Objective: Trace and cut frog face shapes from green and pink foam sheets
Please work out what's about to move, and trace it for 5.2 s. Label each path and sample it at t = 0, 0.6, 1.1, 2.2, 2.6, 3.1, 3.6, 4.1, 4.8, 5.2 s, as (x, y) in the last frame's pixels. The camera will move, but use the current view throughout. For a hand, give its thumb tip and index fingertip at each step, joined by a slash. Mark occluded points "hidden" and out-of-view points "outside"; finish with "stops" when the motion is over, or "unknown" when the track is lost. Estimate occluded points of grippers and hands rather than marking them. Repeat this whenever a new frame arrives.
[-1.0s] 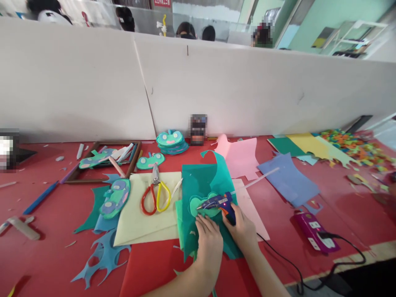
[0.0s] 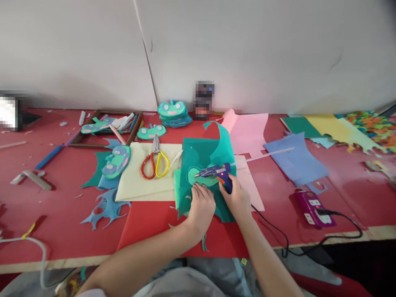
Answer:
blue hot glue gun: (220, 173) (222, 173) (226, 172) (242, 170) (243, 170) (241, 168) (244, 173) (243, 173) (230, 173) (218, 174)
left hand: (208, 195)/(204, 185) (209, 195)/(205, 185) (209, 195)/(206, 184) (211, 198)/(206, 181) (211, 198)/(206, 181) (212, 198)/(211, 181) (211, 198)/(211, 181) (212, 199)/(204, 184) (210, 201)/(202, 184) (210, 200)/(201, 186)
right hand: (221, 183)/(227, 175) (223, 184)/(228, 175) (228, 184)/(233, 175) (245, 182)/(251, 174) (248, 182)/(252, 173) (244, 180)/(250, 173) (241, 184)/(249, 174) (233, 184)/(252, 175) (225, 183)/(237, 178) (214, 184)/(224, 179)

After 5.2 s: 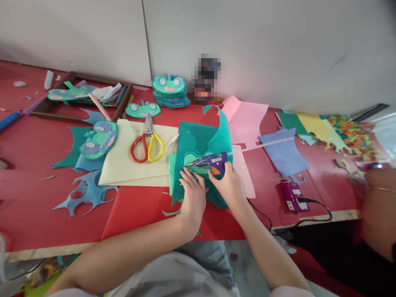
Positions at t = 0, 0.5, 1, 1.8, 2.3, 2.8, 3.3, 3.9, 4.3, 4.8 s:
blue hot glue gun: (215, 162) (215, 162) (217, 163) (233, 163) (240, 165) (231, 164) (230, 165) (239, 164) (243, 164) (244, 165)
left hand: (204, 187)/(196, 172) (204, 187)/(195, 173) (204, 187)/(195, 173) (204, 188)/(204, 169) stops
right hand: (210, 171)/(221, 166) (215, 173)/(220, 165) (219, 174)/(222, 166) (234, 175)/(237, 167) (234, 175)/(245, 170) (223, 175)/(237, 166) (232, 176)/(235, 170) (237, 175)/(242, 171) (241, 175)/(246, 170) (243, 176)/(248, 171)

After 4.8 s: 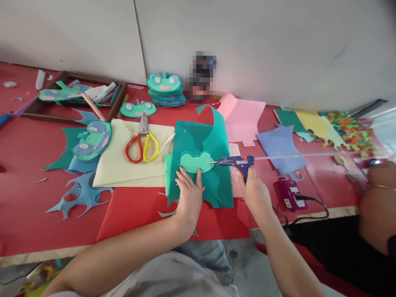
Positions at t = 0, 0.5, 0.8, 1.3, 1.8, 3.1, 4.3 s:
blue hot glue gun: (241, 163) (238, 165) (239, 165) (226, 164) (211, 161) (214, 165) (238, 166)
left hand: (201, 187)/(200, 169) (201, 187)/(200, 169) (202, 186)/(195, 170) (201, 188)/(192, 172) (198, 186)/(193, 172) (201, 186)/(190, 173) (199, 187)/(197, 172)
right hand: (240, 175)/(245, 170) (237, 177)/(243, 173) (234, 176)/(243, 174) (218, 175)/(232, 165) (205, 172)/(217, 166) (217, 177)/(218, 170) (238, 177)/(243, 171)

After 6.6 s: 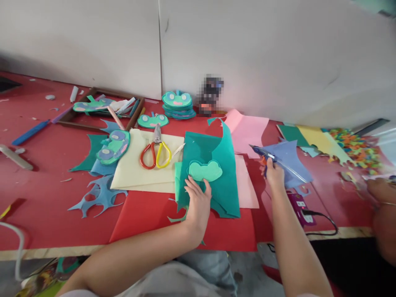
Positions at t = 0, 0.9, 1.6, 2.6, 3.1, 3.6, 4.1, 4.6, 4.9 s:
light green frog face cutout: (205, 172) (205, 172) (204, 172) (205, 171) (206, 165) (202, 163) (200, 163) (209, 168) (218, 173)
left hand: (205, 194)/(204, 180) (209, 193)/(200, 183) (192, 163)/(193, 164) (193, 163)/(196, 159) (194, 159)/(195, 149) (190, 156)/(190, 145) (191, 156)/(191, 146) (197, 161)/(198, 152) (202, 167)/(202, 162)

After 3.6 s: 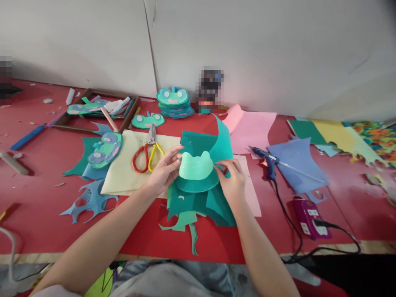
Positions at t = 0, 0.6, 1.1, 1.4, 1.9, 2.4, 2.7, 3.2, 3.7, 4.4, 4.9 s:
light green frog face cutout: (196, 167) (195, 166) (205, 172) (214, 177) (213, 184) (214, 185) (217, 182) (189, 179) (194, 181) (197, 176) (197, 169)
left hand: (181, 160)/(182, 148) (182, 160)/(184, 149) (188, 166)/(191, 155) (195, 171)/(197, 165) (195, 174)/(198, 167) (192, 164)/(195, 164) (184, 157)/(195, 164) (179, 152)/(193, 167) (181, 155)/(191, 164) (187, 161)/(191, 165) (186, 160)/(190, 163)
right hand: (219, 166)/(216, 165) (212, 169)/(211, 167) (208, 171)/(205, 173) unknown

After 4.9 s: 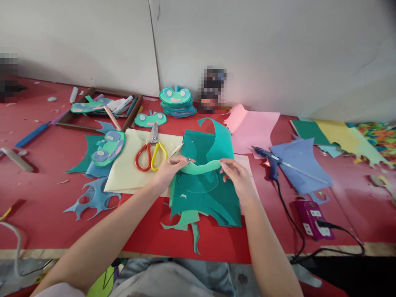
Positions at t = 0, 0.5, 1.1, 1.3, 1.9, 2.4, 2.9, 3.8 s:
light green frog face cutout: (200, 168) (200, 174) (201, 176) (203, 173) (204, 174) (204, 176) (203, 178) (200, 181)
left hand: (189, 159)/(193, 162) (192, 165)/(195, 170) (192, 163)/(195, 168) (192, 163)/(194, 169) (187, 163)/(190, 164) (184, 173)/(184, 173) (184, 175)/(183, 178) (182, 180)/(182, 181)
right hand: (223, 165)/(220, 164) (228, 162)/(222, 163) (219, 170)/(221, 171) (220, 169)/(224, 173) (222, 169)/(226, 175) (221, 169)/(225, 175) (221, 170)/(226, 176) (214, 174)/(221, 180)

